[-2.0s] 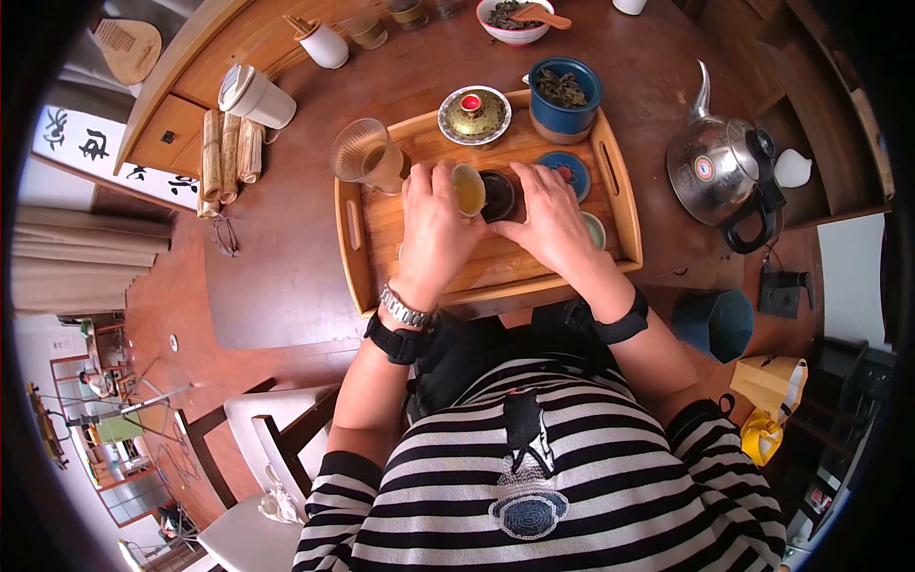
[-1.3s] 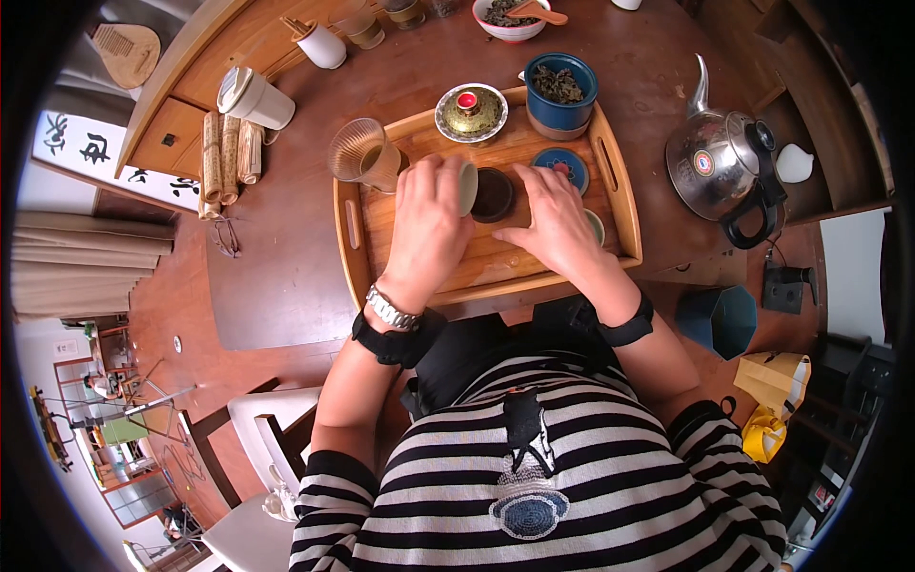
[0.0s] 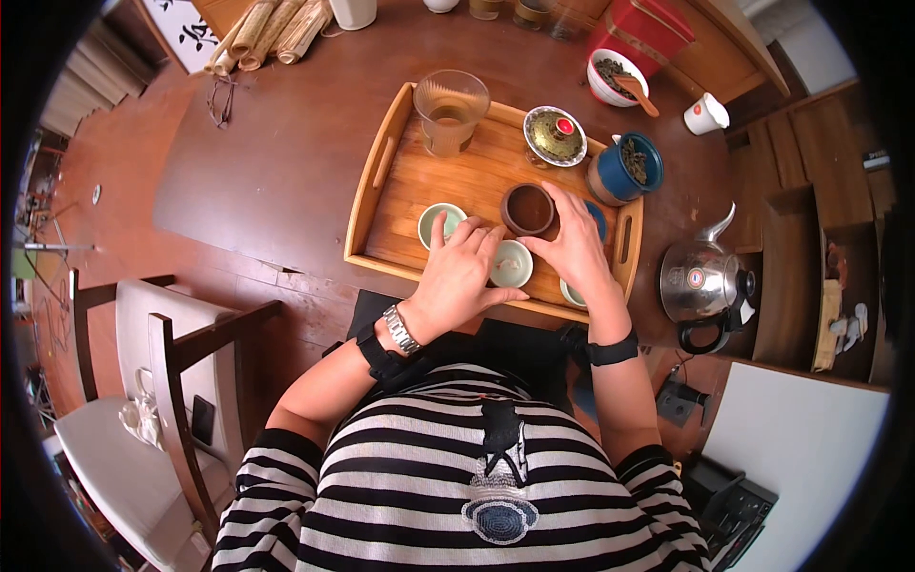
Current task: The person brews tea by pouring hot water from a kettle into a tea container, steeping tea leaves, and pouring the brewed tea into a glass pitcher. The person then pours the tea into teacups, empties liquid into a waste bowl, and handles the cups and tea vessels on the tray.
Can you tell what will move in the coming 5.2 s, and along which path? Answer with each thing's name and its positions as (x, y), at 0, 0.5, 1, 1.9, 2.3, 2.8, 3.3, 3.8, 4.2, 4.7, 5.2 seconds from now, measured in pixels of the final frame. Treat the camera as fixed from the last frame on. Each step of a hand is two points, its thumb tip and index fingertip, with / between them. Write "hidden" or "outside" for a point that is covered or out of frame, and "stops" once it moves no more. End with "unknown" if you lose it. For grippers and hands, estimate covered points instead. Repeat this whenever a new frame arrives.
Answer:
dark brown clay cup: (528, 209) (530, 210) (538, 208) (659, 178) (665, 165) (658, 153) (658, 152) (542, 199) (513, 202) stops
left hand: (516, 292)/(502, 234) (441, 201)/(407, 170) (435, 197)/(401, 171) (430, 197)/(403, 170) (431, 197)/(401, 171) (431, 197)/(400, 169) (432, 198)/(400, 171) (433, 198)/(403, 173) (434, 199)/(404, 173) (436, 202)/(405, 175) (455, 227)/(437, 189)
right hand: (525, 240)/(546, 184) (516, 237)/(542, 183) (520, 234)/(549, 184) (640, 194)/(667, 164) (648, 181)/(676, 153) (657, 177)/(668, 127) (671, 167)/(664, 123) (524, 223)/(557, 176) (496, 225)/(531, 181) (560, 226)/(581, 199) (589, 229)/(595, 217)

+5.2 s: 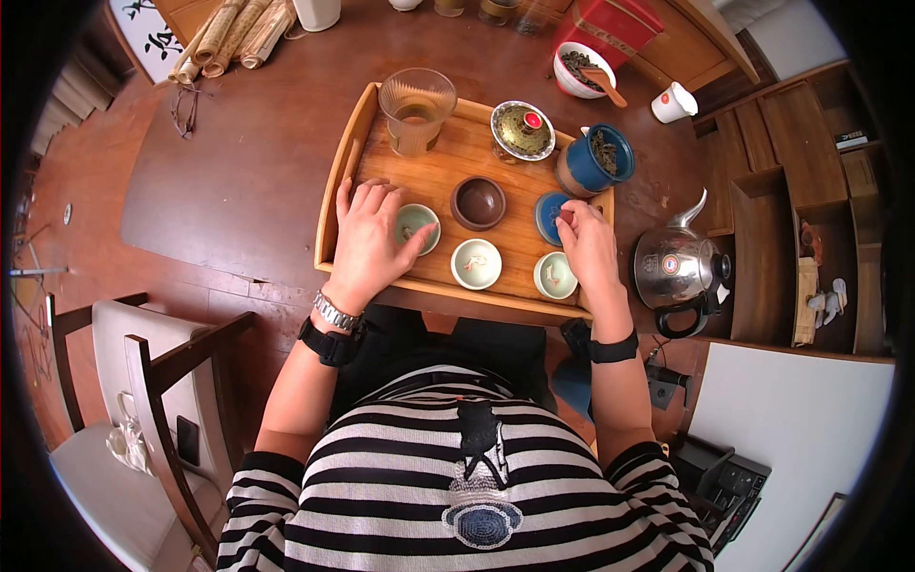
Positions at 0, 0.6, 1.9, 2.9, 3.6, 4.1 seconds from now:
blue teapot lid with red knob: (558, 217) (607, 156) (611, 150) stops
left hand: (425, 228)/(405, 190) (425, 238)/(414, 200) (429, 241)/(415, 200) (445, 260)/(438, 213) (485, 286)/(479, 241) (440, 244)/(427, 195)
right hand: (561, 222)/(567, 209) (614, 159)/(617, 153) (617, 158)/(629, 143) (535, 283)/(567, 241) unknown

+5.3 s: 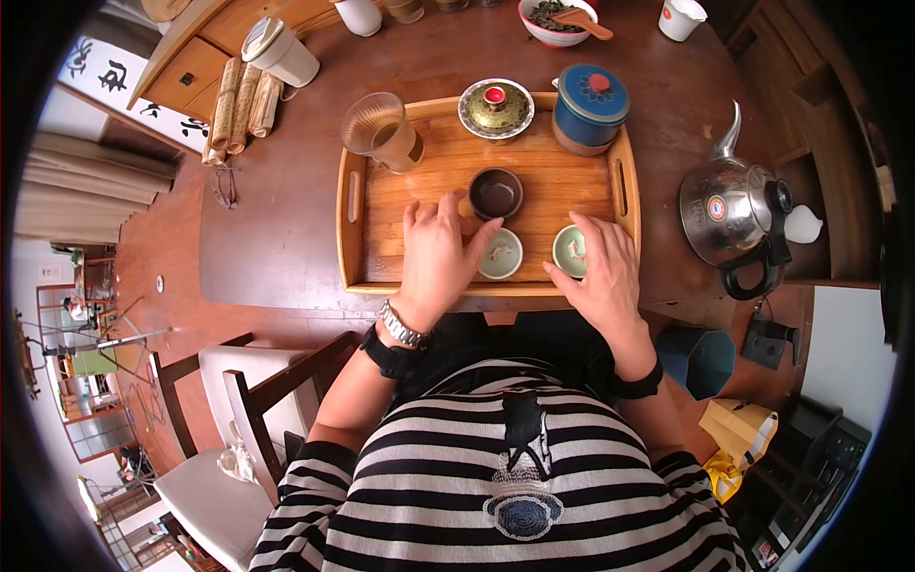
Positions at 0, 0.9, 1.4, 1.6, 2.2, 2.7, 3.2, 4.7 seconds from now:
left hand: (497, 226)/(463, 195) (405, 216)/(359, 198) (412, 214)/(361, 198) (409, 214)/(359, 200) (408, 213)/(362, 200) (409, 214)/(362, 201) (410, 217)/(366, 203) (484, 145)/(456, 108)
right hand: (557, 264)/(575, 214) (546, 266)/(565, 215) (545, 266)/(565, 218) (544, 266)/(564, 219) (543, 267)/(564, 220) (540, 268)/(569, 217) (609, 110)/(621, 81) (586, 93)/(590, 81)

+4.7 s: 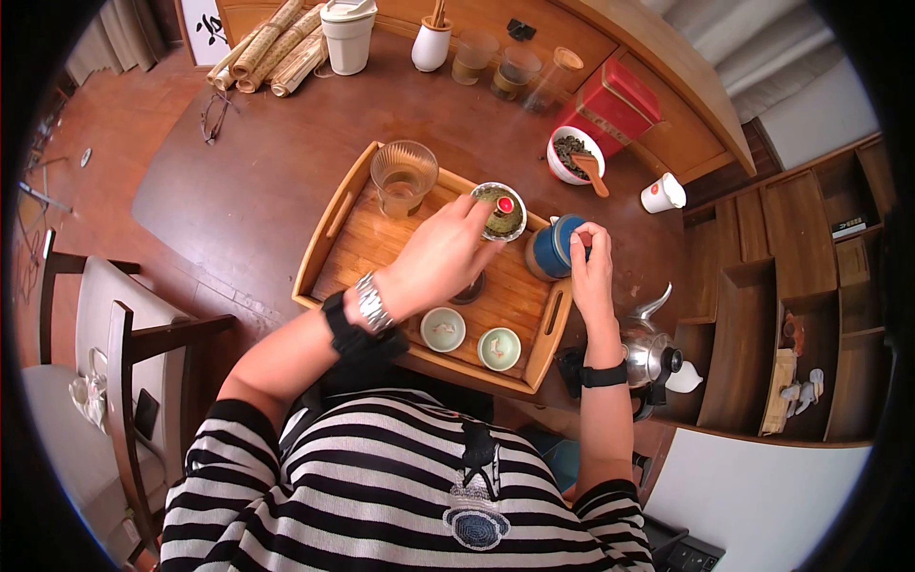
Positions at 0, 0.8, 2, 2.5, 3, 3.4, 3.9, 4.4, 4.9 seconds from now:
blue teapot lid with red knob: (575, 239) (574, 239) (522, 205) (517, 200) (507, 192) (500, 189) (503, 187) stops
blue ceramic teapot: (555, 250) (554, 250) (545, 238) (546, 230) (540, 219) (534, 214) (536, 210) stops
green-gold gaiwan lid with red knob: (499, 210) (513, 218) (546, 296) (540, 287) (533, 276) (527, 272) (526, 266) (529, 264) (538, 262)
left hand: (493, 248)/(489, 207) (515, 214)/(506, 202) (539, 278)/(547, 263) (533, 266)/(537, 264) (520, 254)/(527, 254) (515, 250)/(529, 250) (514, 243)/(528, 249) (514, 241)/(531, 248) (520, 240)/(542, 245)
right hand: (573, 238)/(580, 229) (546, 252)/(579, 229) (515, 229)/(529, 192) (509, 225)/(518, 186) (503, 216)/(512, 180) (496, 214)/(505, 178) (499, 211)/(506, 176) stops

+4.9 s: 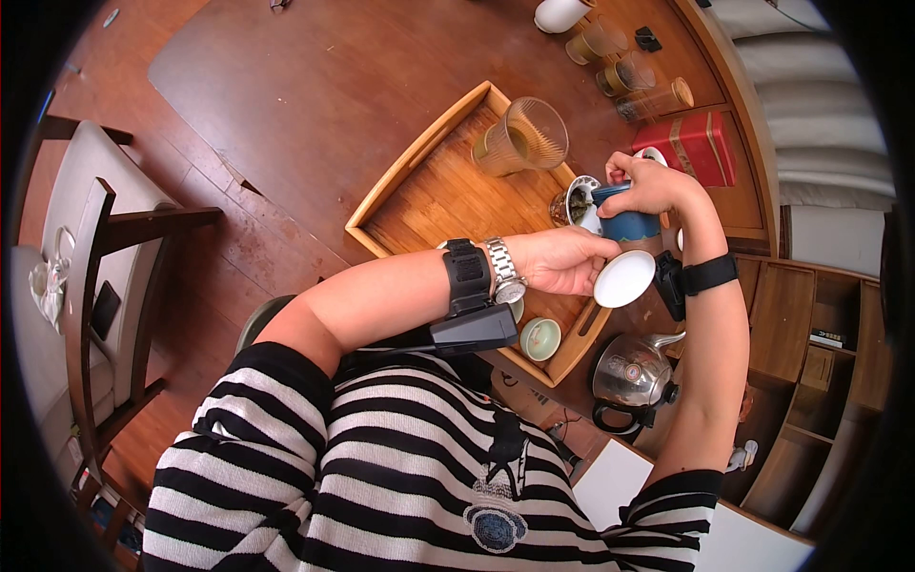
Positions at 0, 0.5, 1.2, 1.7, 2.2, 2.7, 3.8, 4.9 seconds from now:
blue ceramic teapot: (631, 223) (633, 223) (626, 231) (625, 240) (629, 243) (627, 237) stops
green-gold gaiwan lid with red knob: (625, 279) (626, 280) (622, 287) (622, 296) (622, 301) (623, 295) stops
left hand: (617, 252)/(630, 263) (619, 255)/(633, 263) (615, 261)/(627, 266) (616, 273)/(627, 274) (619, 276)/(628, 278) (618, 268)/(628, 274) stops
right hand: (605, 216)/(614, 183) (607, 217)/(618, 183) (603, 221)/(615, 184) (602, 230)/(616, 192) (604, 235)/(617, 196) (604, 226)/(617, 189) stops

